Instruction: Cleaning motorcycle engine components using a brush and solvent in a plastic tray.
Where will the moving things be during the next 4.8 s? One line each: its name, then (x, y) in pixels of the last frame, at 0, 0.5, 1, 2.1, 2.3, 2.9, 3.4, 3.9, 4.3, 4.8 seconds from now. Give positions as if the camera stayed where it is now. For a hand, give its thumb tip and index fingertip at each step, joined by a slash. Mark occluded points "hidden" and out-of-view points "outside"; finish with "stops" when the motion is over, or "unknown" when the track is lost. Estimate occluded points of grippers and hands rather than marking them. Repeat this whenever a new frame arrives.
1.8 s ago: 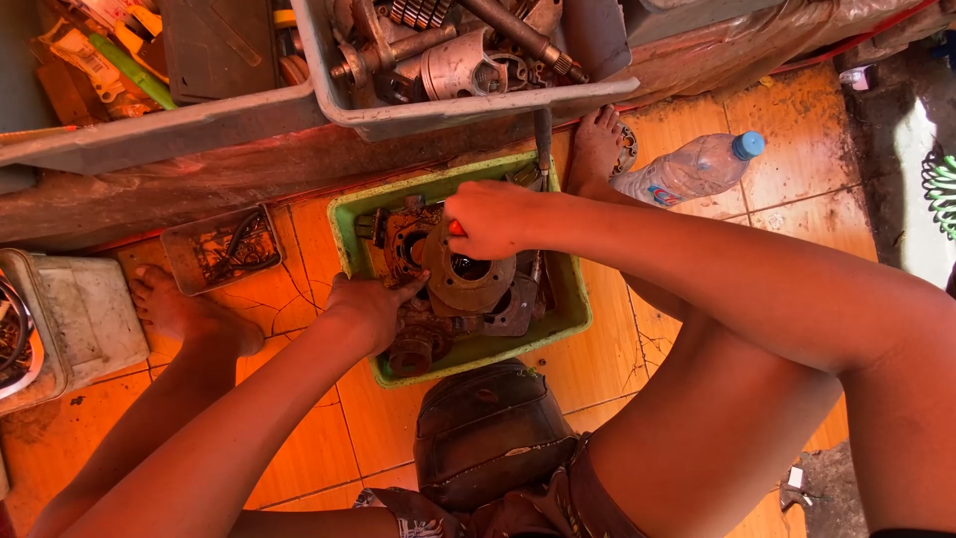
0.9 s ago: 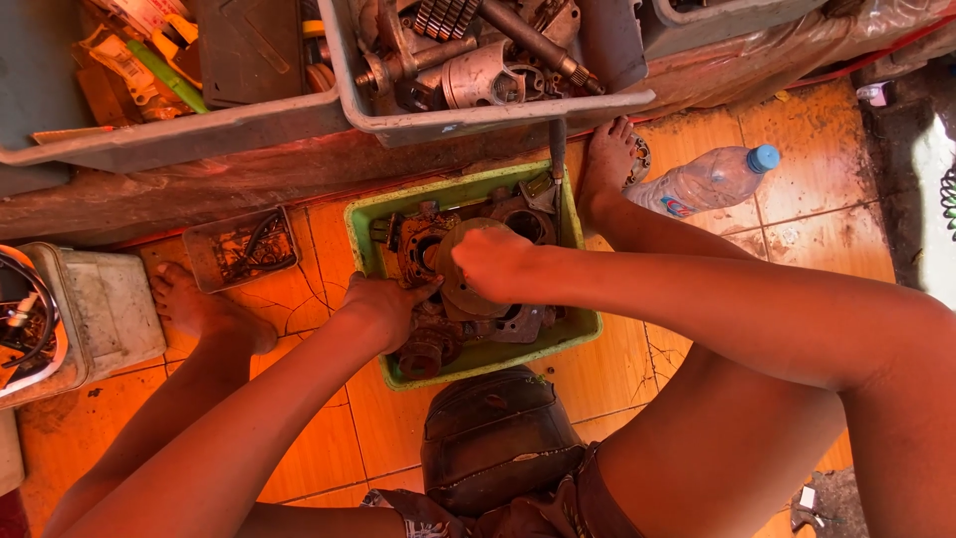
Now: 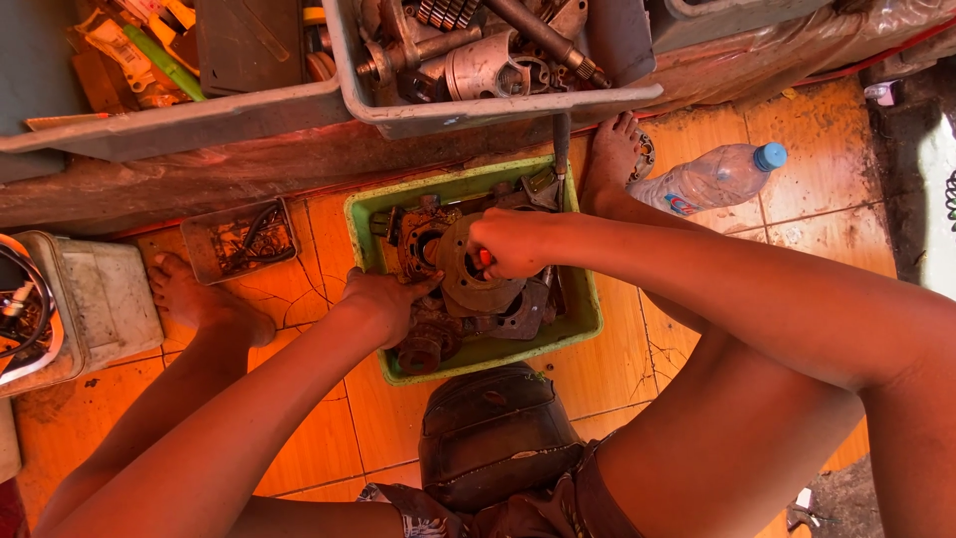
orange-handled paintbrush: (484, 259) (478, 239) (472, 215) (479, 261) (492, 259) (484, 260) (483, 255) (483, 248) (503, 243) (488, 240)
left hand: (415, 321)/(431, 286) (417, 319)/(433, 282) (415, 321)/(433, 284) (409, 324)/(428, 286) (406, 319)/(428, 282) (369, 324)/(370, 295) (357, 326)/(362, 296) (349, 341)/(346, 313) (360, 342)/(366, 305) (363, 326)/(370, 299)
right hand: (482, 276)/(487, 271) (470, 259)/(485, 256) (448, 210)/(476, 226) (528, 255)/(533, 229) (511, 284)/(510, 281) (526, 239)/(528, 238) (471, 274)/(500, 274) (480, 253)/(505, 253) (499, 267)/(498, 264) (473, 281)/(493, 272)

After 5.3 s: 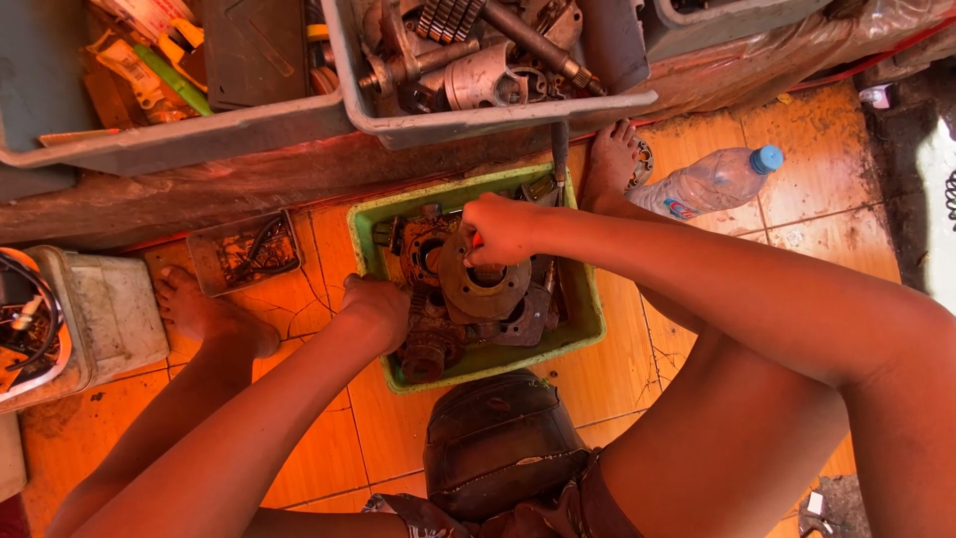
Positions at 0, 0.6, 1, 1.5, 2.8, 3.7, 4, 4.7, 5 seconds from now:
orange-handled paintbrush: (474, 242) (494, 251) (491, 250) (490, 252) (492, 263) (443, 269) (427, 269) (428, 275) (414, 264)
clear plastic bottle with blue cap: (708, 184) (708, 184) (708, 184) (708, 184) (748, 205) (670, 177) (736, 163) (655, 210) (628, 216)
left hand: (370, 336)/(377, 305) (427, 317)/(411, 286) (456, 297)/(426, 271) (448, 295)/(420, 261) (490, 278)/(488, 281) (431, 294)/(428, 282) (416, 286)/(410, 283) (405, 299)/(400, 305) (390, 288)/(385, 293)
right hand: (464, 260)/(487, 251) (496, 261)/(528, 249) (511, 262)/(525, 258) (515, 268)/(529, 272) (769, 227)/(772, 200) (668, 221)/(685, 142) (689, 240)/(623, 193) (574, 256)/(545, 234) (545, 245)/(526, 227)

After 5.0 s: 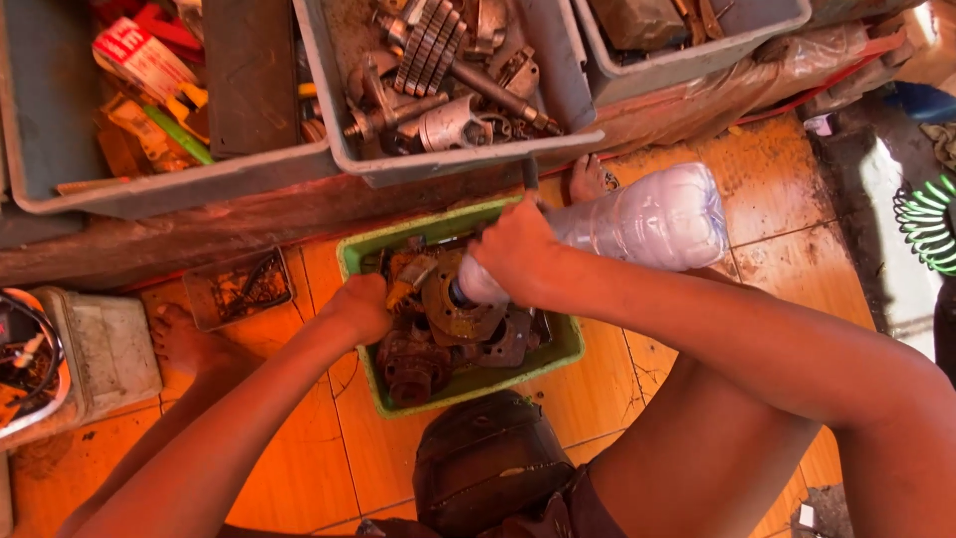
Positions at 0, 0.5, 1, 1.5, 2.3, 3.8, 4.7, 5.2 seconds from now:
orange-handled paintbrush: (400, 291) (401, 287) (396, 287) (396, 283) (409, 296) (434, 313) (475, 280) (457, 265)
clear plastic bottle with blue cap: (600, 239) (602, 252) (620, 247) (632, 243) (662, 264) (706, 200) (697, 208) (697, 208)
left hand: (377, 316)/(372, 321) (370, 313)/(369, 313) (366, 313)/(365, 309) (365, 318)/(365, 315) (380, 323)/(381, 325) (430, 341)/(422, 319) (487, 290)/(473, 286) (457, 252)/(459, 271)
right hand: (519, 268)/(502, 252) (520, 280)/(498, 257) (547, 264)/(519, 244) (557, 266)/(528, 240) (588, 275)/(554, 254) (553, 178)/(550, 171) (514, 333)/(452, 256) (460, 273)/(460, 265)

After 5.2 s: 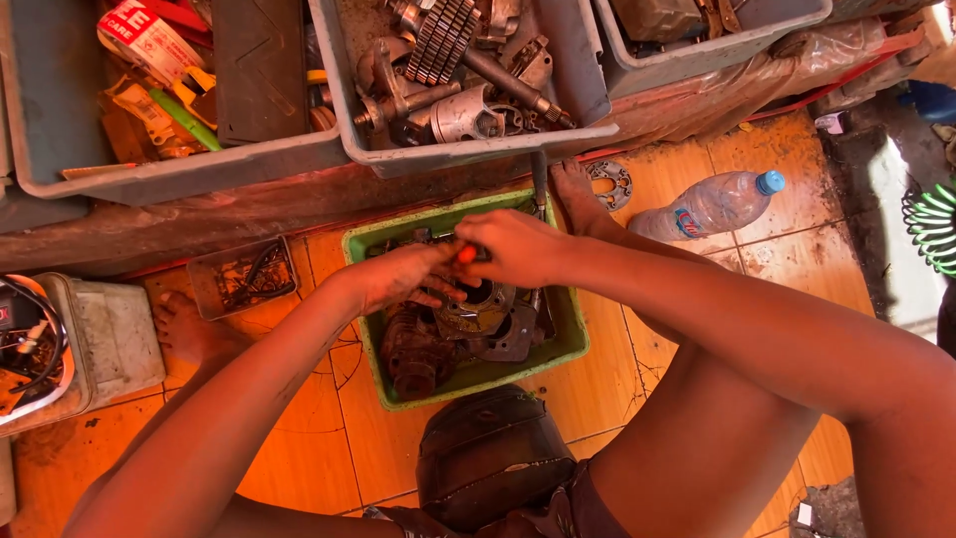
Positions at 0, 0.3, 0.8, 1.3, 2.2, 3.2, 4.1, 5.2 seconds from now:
orange-handled paintbrush: (468, 257) (485, 246) (471, 239) (480, 230) (489, 243) (506, 291) (498, 306) (464, 285)
left hand: (470, 244)/(469, 264) (423, 298)/(417, 276) (419, 324)/(418, 289) (403, 338)/(412, 294) (407, 329)/(448, 292) (407, 326)/(451, 292) (407, 326)/(454, 293) (427, 292)/(420, 278)
right hand: (470, 265)/(470, 257) (482, 246)/(481, 246) (472, 245)/(473, 243) (482, 235)/(501, 248) (491, 251)/(509, 257) (509, 293)/(511, 292) (498, 312)/(504, 314) (469, 305)/(462, 305)

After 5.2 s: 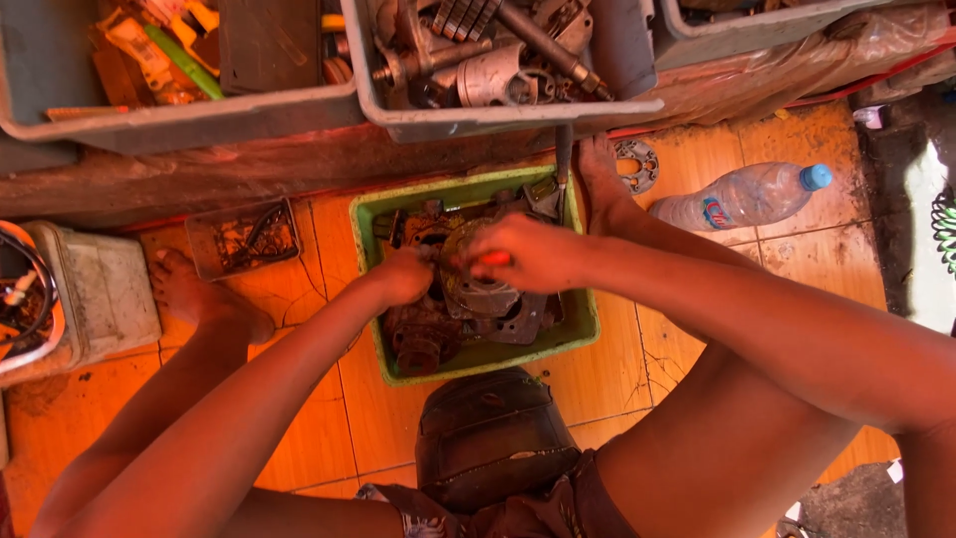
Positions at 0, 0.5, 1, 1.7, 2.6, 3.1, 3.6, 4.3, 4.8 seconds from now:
orange-handled paintbrush: (475, 262) (465, 273) (458, 232) (472, 234) (485, 210) (465, 211) (456, 210) (450, 237) (453, 235)
left hand: (434, 265)/(428, 249) (449, 255)/(434, 262) (446, 265)/(438, 262) (440, 261)/(434, 239) (434, 263)/(437, 245) (432, 279)/(435, 246) (482, 327)/(455, 317) (486, 320)/(486, 333) (481, 317)/(487, 344)
right hand: (479, 283)/(471, 282) (465, 288)/(466, 299) (462, 248)/(469, 254) (473, 227)/(469, 214) (476, 219)/(479, 219) (463, 219)/(462, 221) (451, 226)/(457, 225) (447, 241)/(454, 244) (448, 247)/(448, 246)

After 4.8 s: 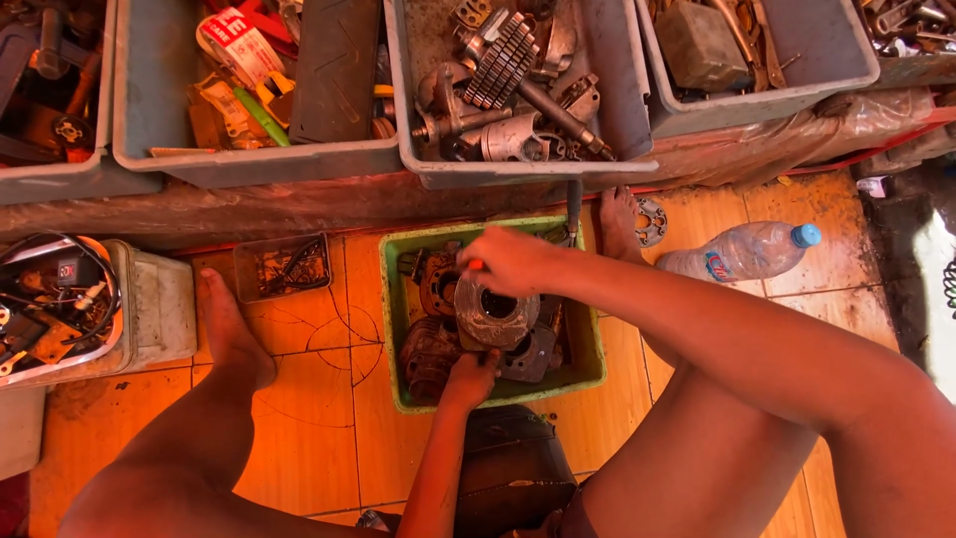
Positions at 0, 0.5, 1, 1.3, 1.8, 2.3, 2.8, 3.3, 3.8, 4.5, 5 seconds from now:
orange-handled paintbrush: (472, 269) (472, 280) (472, 271) (475, 276) (483, 262) (491, 245) (499, 245) (523, 259) (502, 265) (481, 268) (479, 285)
right hand: (467, 280)/(467, 279) (464, 295)/(467, 297) (465, 288)/(466, 291) (471, 293)/(470, 294) (481, 270)/(484, 273) (489, 260)/(497, 267) (494, 264)/(503, 270) (516, 259)/(516, 259) (488, 280)/(484, 278) (477, 276)/(468, 270) (466, 298)/(466, 301)

